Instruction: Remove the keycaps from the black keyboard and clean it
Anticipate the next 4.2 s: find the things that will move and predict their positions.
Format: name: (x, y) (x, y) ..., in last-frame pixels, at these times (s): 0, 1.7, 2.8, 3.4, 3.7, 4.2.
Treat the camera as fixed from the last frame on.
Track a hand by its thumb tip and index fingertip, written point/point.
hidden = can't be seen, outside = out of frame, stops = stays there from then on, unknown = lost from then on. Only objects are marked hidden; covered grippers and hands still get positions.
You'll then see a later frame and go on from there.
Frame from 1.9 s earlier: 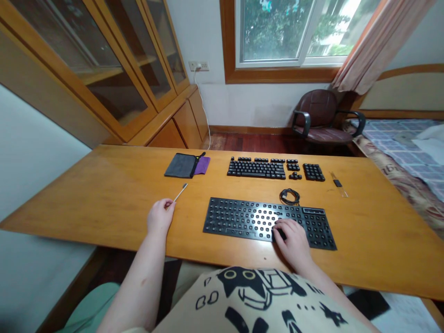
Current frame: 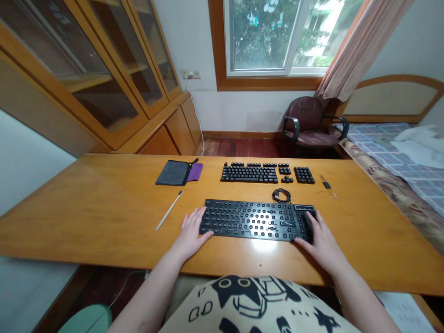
purple cleaning cloth: (196, 172) (196, 172) (247, 193) (245, 200) stops
black keycap: (222, 179) (219, 180) (238, 194) stops
left hand: (209, 229)/(205, 209) (218, 182)/(220, 180) (239, 200)/(240, 193) (241, 200)/(239, 192) (240, 200)/(239, 194) (241, 199)/(242, 189)
right hand: (297, 235)/(309, 213) (268, 273)/(257, 272) (253, 196)/(246, 191) (245, 197)/(243, 193) (242, 203)/(240, 199) (246, 197)/(244, 196)

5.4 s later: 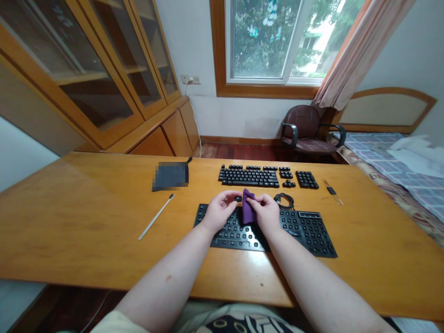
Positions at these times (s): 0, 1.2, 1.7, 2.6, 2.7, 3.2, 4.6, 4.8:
right hand: (248, 198)/(253, 203) (263, 193)/(261, 202) (245, 202)/(242, 195) (244, 204)/(241, 199) (243, 205)/(240, 199) (246, 202)/(244, 200) stops

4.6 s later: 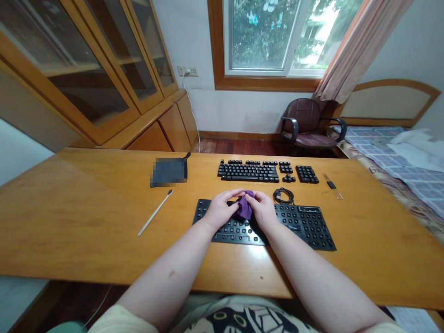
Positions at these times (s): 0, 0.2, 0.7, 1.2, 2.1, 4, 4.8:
black keycap: hidden (240, 194) (225, 192) (191, 232) (196, 233) (199, 231) hidden
left hand: (240, 203)/(243, 190) (238, 200)/(241, 189) (226, 196)/(228, 190) (188, 237)/(190, 228) (191, 238)/(199, 229) (193, 220)/(193, 210) (222, 183)/(224, 176)

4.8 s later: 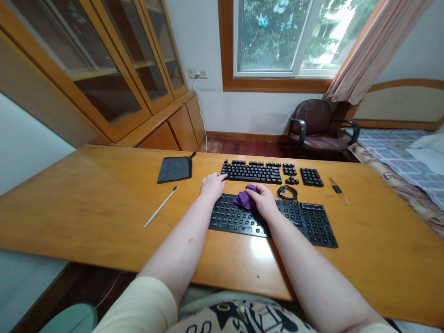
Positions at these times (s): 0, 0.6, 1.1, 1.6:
black keycap: (224, 175) (226, 177) (237, 189) (240, 190)
left hand: (224, 182)/(226, 175) (227, 182)/(228, 176) (237, 192)/(239, 186) (241, 194)/(241, 188)

